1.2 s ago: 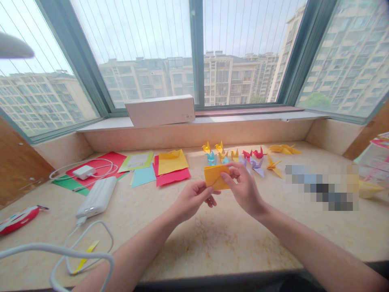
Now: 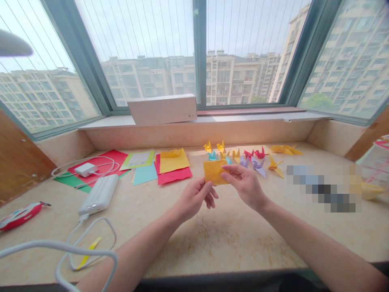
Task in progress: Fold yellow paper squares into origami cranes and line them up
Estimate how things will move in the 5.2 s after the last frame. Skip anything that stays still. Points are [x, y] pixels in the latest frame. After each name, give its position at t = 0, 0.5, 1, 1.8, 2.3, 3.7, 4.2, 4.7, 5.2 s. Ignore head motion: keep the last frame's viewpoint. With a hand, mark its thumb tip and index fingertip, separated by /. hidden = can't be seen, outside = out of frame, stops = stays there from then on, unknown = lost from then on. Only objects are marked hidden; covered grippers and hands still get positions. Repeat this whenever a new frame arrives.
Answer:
folded yellow origami paper: [215, 173] [216, 171] [218, 173] [218, 174] [214, 172] [213, 177] [211, 180] [214, 183] [215, 184]
left hand: [215, 182]/[215, 189] [214, 181]/[219, 191] [217, 184]/[219, 193] [217, 185]/[218, 193] [214, 181]/[214, 190] [201, 171]/[201, 182] [205, 172]/[205, 178] [210, 177]/[208, 179] [208, 175]/[206, 180]
right hand: [222, 175]/[222, 170] [225, 172]/[224, 168] [223, 175]/[226, 177] [224, 174]/[233, 166] [224, 177]/[230, 169] [219, 179]/[217, 181] [215, 183]/[211, 183] [219, 180]/[219, 161] [221, 180]/[221, 173]

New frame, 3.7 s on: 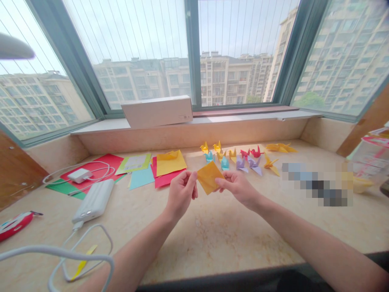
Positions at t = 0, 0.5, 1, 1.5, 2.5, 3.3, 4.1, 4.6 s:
folded yellow origami paper: [210, 178] [207, 181] [211, 184] [212, 185] [213, 189] [211, 184] [215, 183] [214, 183]
left hand: [198, 173]/[198, 183] [201, 173]/[202, 179] [207, 179]/[205, 181] [205, 176]/[203, 181] [207, 179]/[206, 183] [203, 176]/[202, 180] [217, 190]/[217, 191] [219, 188]/[220, 190]
right hand: [215, 180]/[213, 181] [212, 184]/[208, 185] [215, 181]/[215, 162] [217, 181]/[217, 173] [220, 188]/[206, 183] [213, 188]/[207, 181] [219, 176]/[220, 162] [214, 181]/[216, 164]

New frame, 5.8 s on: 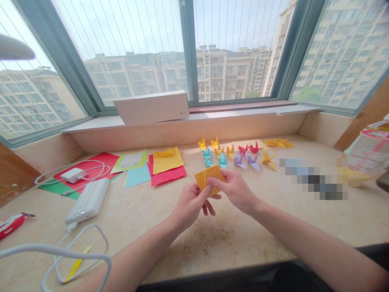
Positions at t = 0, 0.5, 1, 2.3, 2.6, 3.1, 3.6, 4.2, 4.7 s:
folded yellow origami paper: [209, 179] [211, 180] [210, 181] [210, 182] [212, 185] [206, 179] [208, 188] stops
left hand: [215, 185]/[217, 189] [219, 190]/[217, 192] [217, 188]/[219, 193] [212, 184]/[211, 200] [214, 187]/[211, 202] [210, 182]/[209, 197] [207, 180]/[205, 186] [213, 186]/[212, 183] [210, 181]/[212, 186]
right hand: [209, 180]/[207, 180] [210, 180]/[208, 180] [210, 181]/[209, 185] [211, 179]/[214, 166] [211, 179]/[211, 179] [209, 179]/[210, 172] [210, 181]/[209, 177] [213, 177]/[213, 174] [213, 181]/[208, 177]

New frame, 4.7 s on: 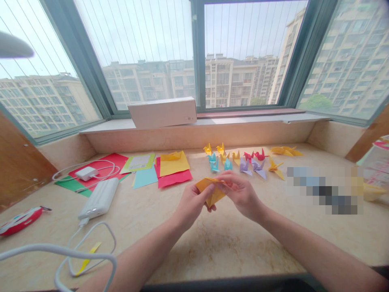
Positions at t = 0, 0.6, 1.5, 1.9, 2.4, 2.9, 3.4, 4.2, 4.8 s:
folded yellow origami paper: [212, 191] [208, 194] [212, 191] [212, 190] [213, 183] [219, 185] [221, 188] [211, 176] [213, 174]
left hand: [217, 185]/[218, 190] [206, 178]/[212, 196] [215, 186]/[217, 192] [214, 183]/[215, 191] [219, 188]/[218, 187] [218, 187]/[218, 197] [219, 192]/[214, 203] [207, 178]/[209, 177] [214, 183]/[217, 185]
right hand: [219, 186]/[215, 182] [218, 192]/[208, 188] [218, 184]/[216, 177] [220, 180]/[214, 182] [221, 179]/[220, 185] [222, 177]/[221, 183] [222, 178]/[221, 187] [221, 186]/[216, 183] [222, 182]/[222, 183]

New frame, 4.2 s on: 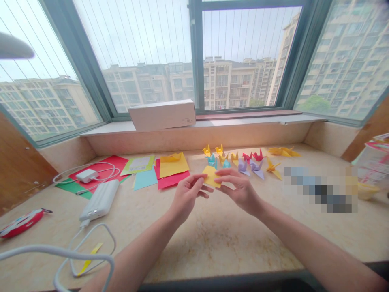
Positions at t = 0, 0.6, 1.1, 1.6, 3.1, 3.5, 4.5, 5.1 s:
folded yellow origami paper: [210, 177] [212, 175] [212, 178] [213, 173] [210, 185] [211, 185] [215, 184] [210, 187]
left hand: [206, 179]/[208, 178] [212, 183]/[216, 186] [219, 190]/[218, 189] [215, 189]/[210, 173] [204, 178]/[201, 166] [205, 178]/[205, 171] [209, 179]/[206, 175] [210, 185]/[205, 174]
right hand: [219, 187]/[215, 183] [221, 182]/[220, 184] [222, 180]/[221, 181] [221, 182]/[217, 182] [216, 190]/[213, 198] [213, 196]/[208, 182] [222, 181]/[220, 183] [219, 189]/[215, 188]

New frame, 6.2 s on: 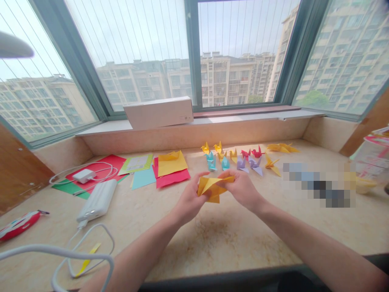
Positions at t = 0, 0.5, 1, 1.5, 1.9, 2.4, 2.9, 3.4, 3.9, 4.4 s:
folded yellow origami paper: [213, 187] [212, 186] [212, 186] [214, 188] [210, 183] [213, 186] [212, 182] [217, 188] [218, 209] [216, 188]
left hand: [215, 191]/[211, 174] [214, 191]/[212, 183] [209, 181]/[211, 180] [214, 186]/[214, 184] [210, 181]/[211, 178] [220, 192]/[215, 185] [215, 186]/[213, 182] [208, 178]/[211, 176] [211, 182]/[210, 181] [202, 176]/[199, 174]
right hand: [216, 181]/[217, 180] [222, 178]/[222, 171] [227, 171]/[224, 175] [223, 169]/[222, 168] [218, 181]/[208, 177] [216, 179]/[213, 179] [232, 161]/[220, 167] [221, 172]/[215, 178] [214, 187]/[208, 193] [216, 188]/[215, 180]

